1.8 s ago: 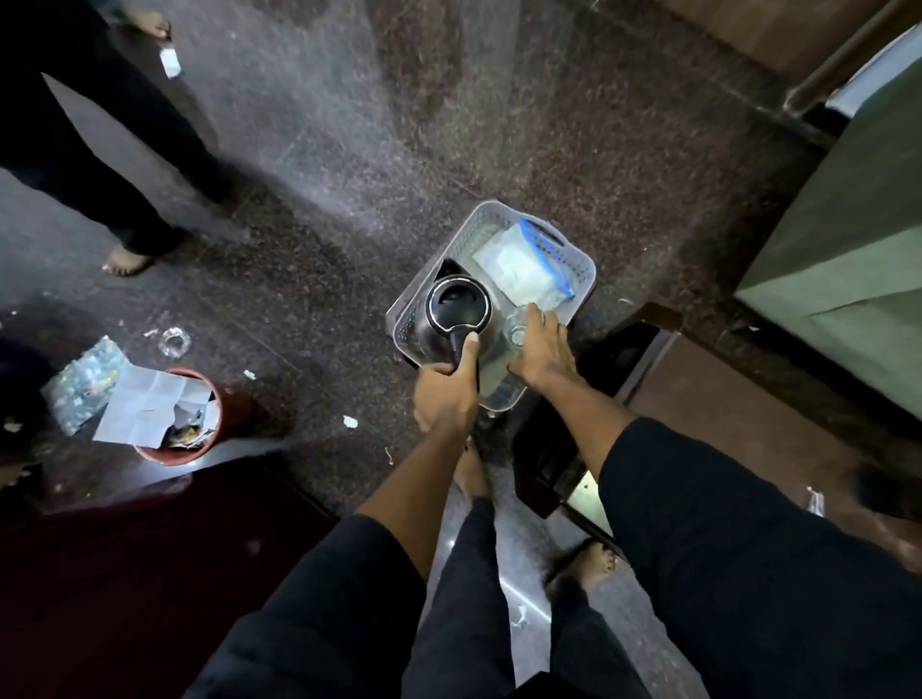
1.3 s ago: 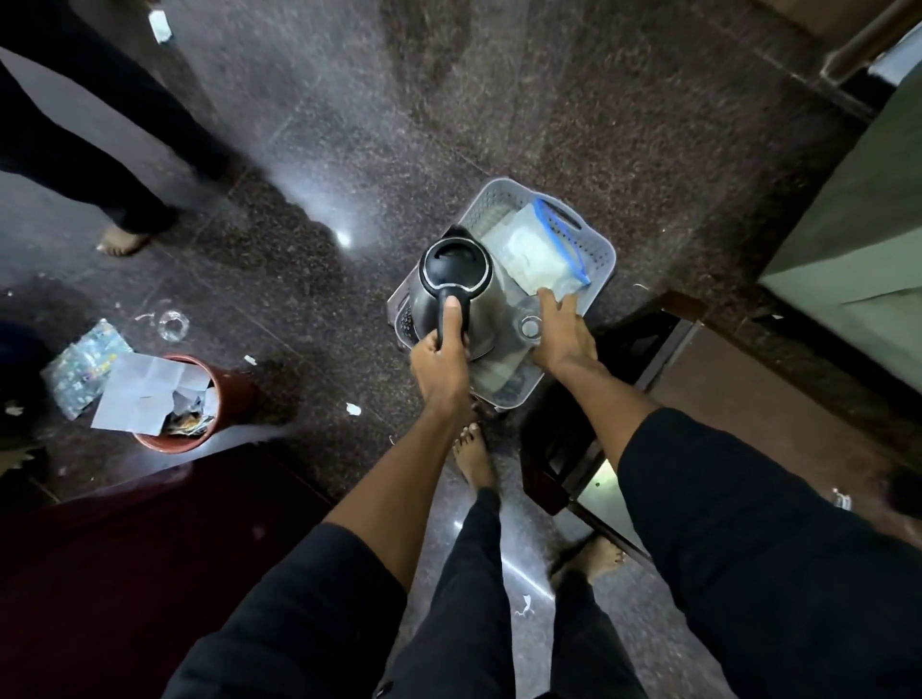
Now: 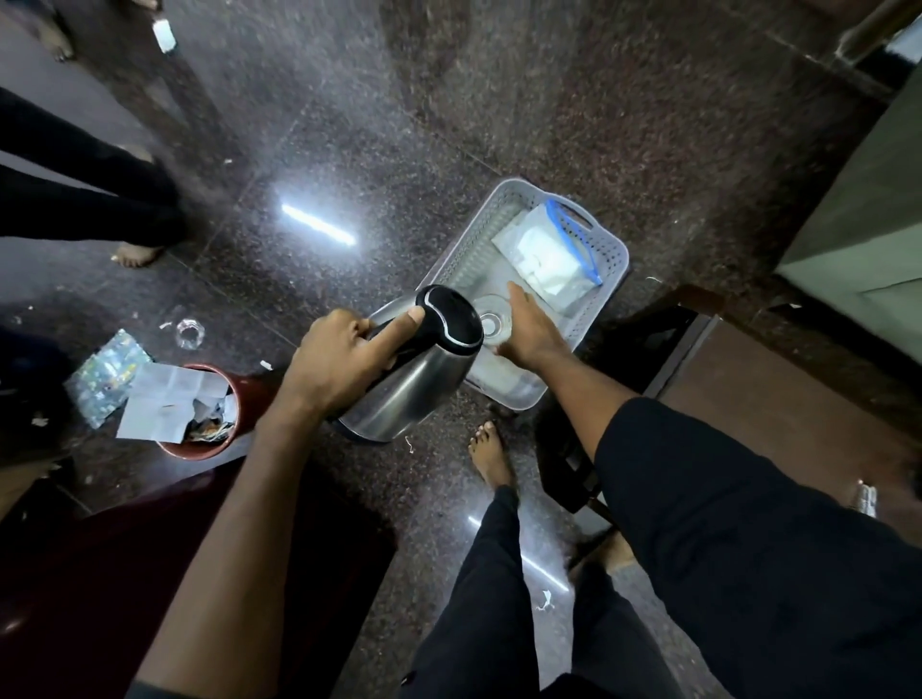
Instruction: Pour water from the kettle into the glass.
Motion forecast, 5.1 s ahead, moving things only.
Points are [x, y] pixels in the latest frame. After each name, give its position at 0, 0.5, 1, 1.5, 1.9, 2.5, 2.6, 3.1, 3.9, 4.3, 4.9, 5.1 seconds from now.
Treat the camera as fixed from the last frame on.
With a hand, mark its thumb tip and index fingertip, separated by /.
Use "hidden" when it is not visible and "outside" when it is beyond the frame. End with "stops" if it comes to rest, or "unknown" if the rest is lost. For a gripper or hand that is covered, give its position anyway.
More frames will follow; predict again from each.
steel kettle with black handle: [411, 368] [425, 380] [437, 379] [429, 385] [430, 383] [432, 379] [432, 380] [428, 390] stops
left hand: [418, 308]/[379, 364] [450, 305]/[414, 366] [460, 291]/[426, 357] [460, 293]/[424, 356] [459, 290]/[426, 353] [465, 286]/[430, 346] [465, 290]/[429, 347] [464, 299]/[423, 349] [458, 305]/[423, 359] [451, 313]/[418, 365] [457, 316]/[418, 355] [459, 314]/[420, 352]
right hand: [499, 350]/[513, 284] [512, 358]/[525, 304] [519, 368]/[534, 318] [528, 358]/[541, 309] [528, 352]/[537, 307] stops

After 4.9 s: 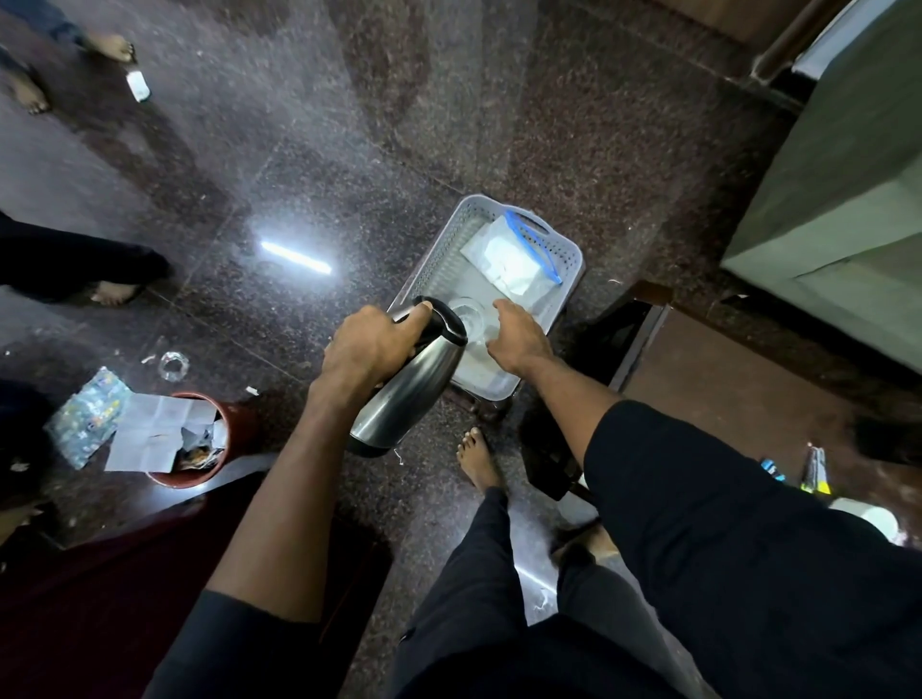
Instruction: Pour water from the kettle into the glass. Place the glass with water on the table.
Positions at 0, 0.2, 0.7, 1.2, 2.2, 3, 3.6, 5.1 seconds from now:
steel kettle with black handle: [409, 378] [411, 379] [413, 376] [402, 368] [453, 296] [459, 303] [443, 310] [443, 310]
clear drinking glass: [471, 320] [472, 319] [471, 322] [465, 321] [524, 319] [531, 326] [659, 355] [824, 418]
left hand: [430, 307]/[399, 348] [432, 305]/[401, 345] [438, 305]/[395, 343] [382, 313]/[359, 377] [394, 285]/[434, 330] [429, 316]/[410, 314] [673, 412]/[678, 326] [803, 431]/[826, 390]
right hand: [494, 342]/[498, 303] [495, 341]/[497, 305] [486, 338]/[485, 310] [471, 361]/[476, 289] [507, 344]/[538, 303] [516, 358]/[545, 311] [656, 388]/[696, 349] [835, 435]/[875, 423]

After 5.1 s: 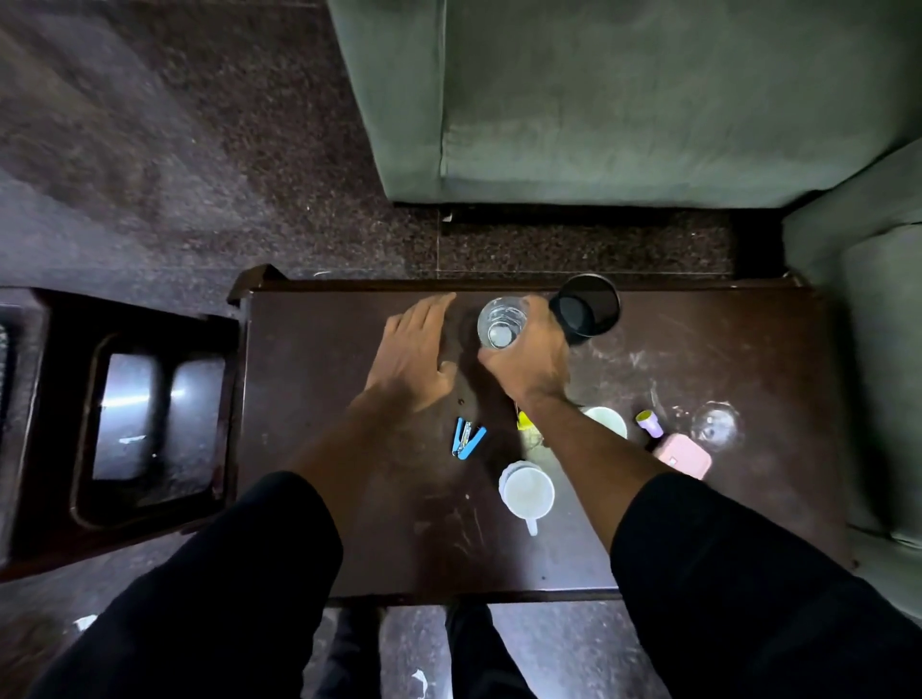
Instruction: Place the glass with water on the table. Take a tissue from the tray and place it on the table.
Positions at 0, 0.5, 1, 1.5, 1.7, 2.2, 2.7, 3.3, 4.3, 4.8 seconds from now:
clear zip bag with blue seal: outside outside outside outside outside outside outside outside [232, 337] [315, 366]
left hand: [446, 367]/[444, 298] [441, 358]/[450, 304] [429, 358]/[435, 304] [424, 426]/[436, 389] [388, 438]/[403, 408] [21, 385]/[20, 340] outside outside [145, 332]/[172, 308] [220, 371]/[254, 329]
right hand: [480, 351]/[520, 307] [479, 341]/[520, 303] [451, 343]/[524, 302] [466, 449]/[477, 427] [416, 457]/[427, 440] [87, 381]/[103, 373] outside outside [190, 345]/[205, 303] [302, 439]/[277, 430]

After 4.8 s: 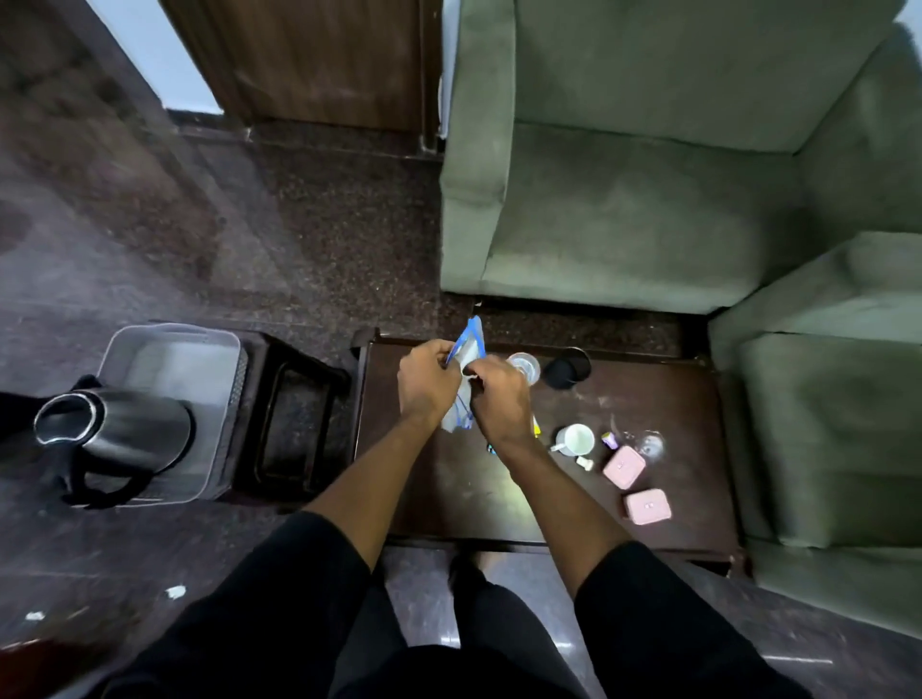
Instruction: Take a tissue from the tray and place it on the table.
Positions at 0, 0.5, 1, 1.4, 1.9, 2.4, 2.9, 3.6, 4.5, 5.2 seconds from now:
clear zip bag with blue seal: [464, 372] [506, 346] [506, 353] [512, 350] [516, 364] [511, 374] [516, 379] [526, 357] [502, 354] [506, 354]
folded white tissue: hidden hidden hidden [523, 342] [547, 329] [562, 317] [522, 316] [554, 327] [584, 355] [565, 365]
left hand: [452, 365]/[459, 353] [491, 350]/[512, 335] [489, 338]/[503, 319] [504, 336]/[520, 314] [510, 340]/[517, 316] [494, 341]/[507, 318] [512, 333]/[508, 334] [516, 341]/[514, 340] [546, 334]/[547, 330] [546, 335]/[547, 331]
right hand: [481, 387]/[471, 385] [506, 370]/[505, 370] [524, 366]/[513, 350] [528, 364]/[526, 344] [567, 344]/[574, 318] [577, 354]/[595, 318] [540, 351]/[542, 317] [565, 353]/[562, 353] [599, 367]/[591, 357] [577, 366]/[577, 362]

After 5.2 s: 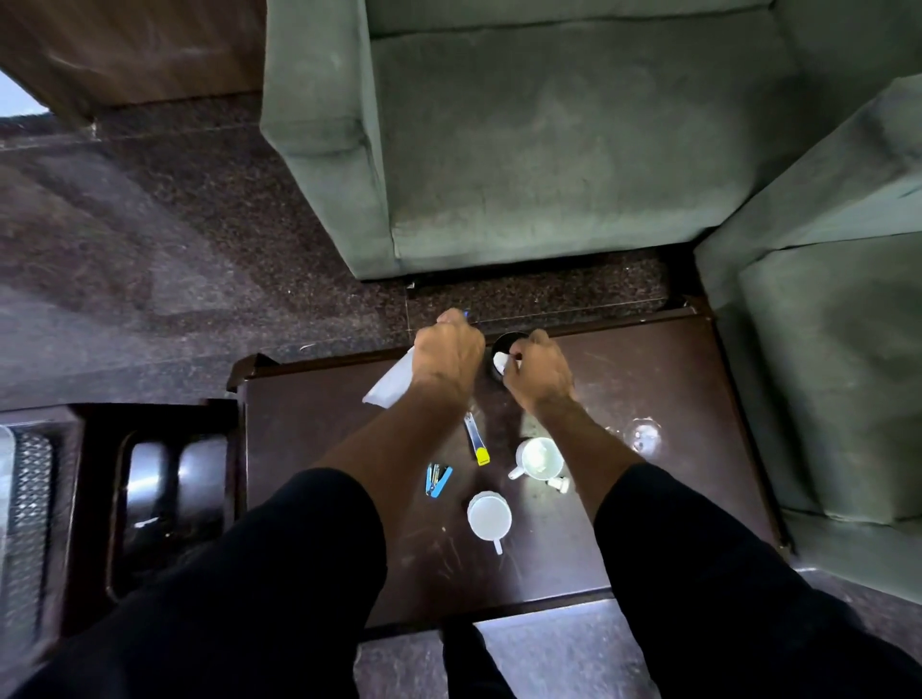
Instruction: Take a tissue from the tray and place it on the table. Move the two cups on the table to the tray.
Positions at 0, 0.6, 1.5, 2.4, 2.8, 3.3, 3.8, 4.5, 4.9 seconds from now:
clear zip bag with blue seal: [402, 375] [317, 443] [332, 462] [326, 419] [339, 414] stops
white cup: [539, 458] [539, 458] [539, 458] [539, 458] [539, 458] [539, 458] [527, 459] [519, 494] [514, 499]
left hand: [449, 337]/[454, 329] [344, 388]/[345, 380] [285, 431]/[280, 420] [301, 448]/[263, 415] [321, 462]/[316, 432] [367, 459]/[374, 444] [468, 492]/[476, 483] [469, 523]/[496, 487] [469, 529]/[485, 488]
right hand: [514, 365]/[516, 357] [386, 397]/[365, 417] [352, 427]/[336, 421] [367, 410]/[383, 366] [376, 446]/[372, 415] [384, 450]/[383, 448] [519, 484]/[529, 444] [517, 509]/[507, 484] [515, 525]/[512, 479]

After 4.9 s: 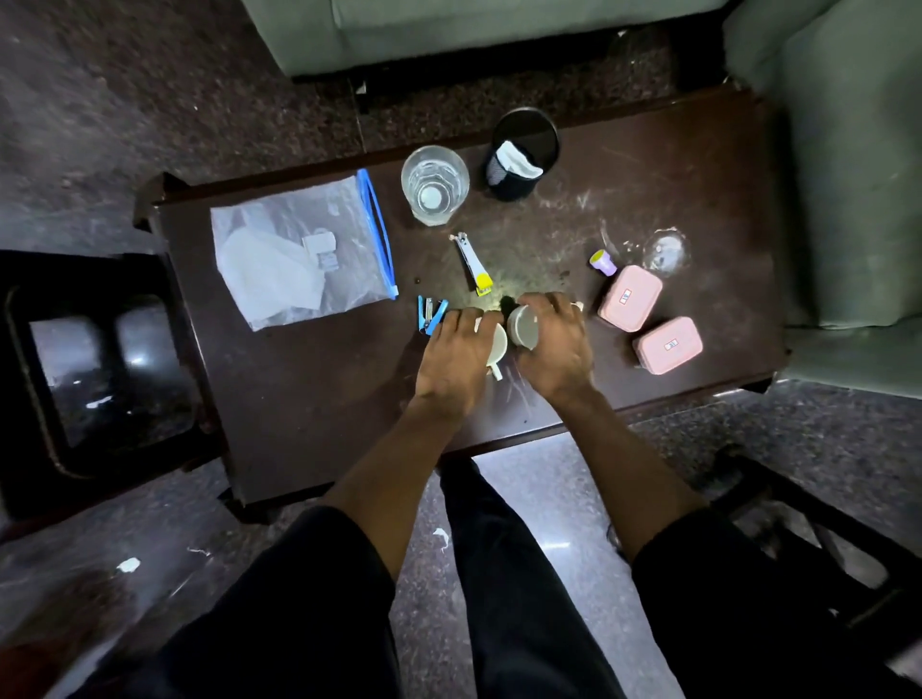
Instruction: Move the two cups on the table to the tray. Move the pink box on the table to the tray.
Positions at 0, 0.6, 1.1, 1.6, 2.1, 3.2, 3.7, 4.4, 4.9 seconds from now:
white cup: [493, 343] [314, 347] outside outside outside outside outside outside hidden
white cup: [524, 327] [378, 312] outside outside outside outside stops
left hand: [476, 363]/[492, 318] [315, 390]/[295, 318] outside outside outside outside outside [305, 261]/[320, 228] [279, 227]/[261, 183]
right hand: [527, 354]/[521, 305] [360, 364]/[341, 292] outside outside outside outside outside [365, 293]/[374, 287] [322, 291]/[350, 305]

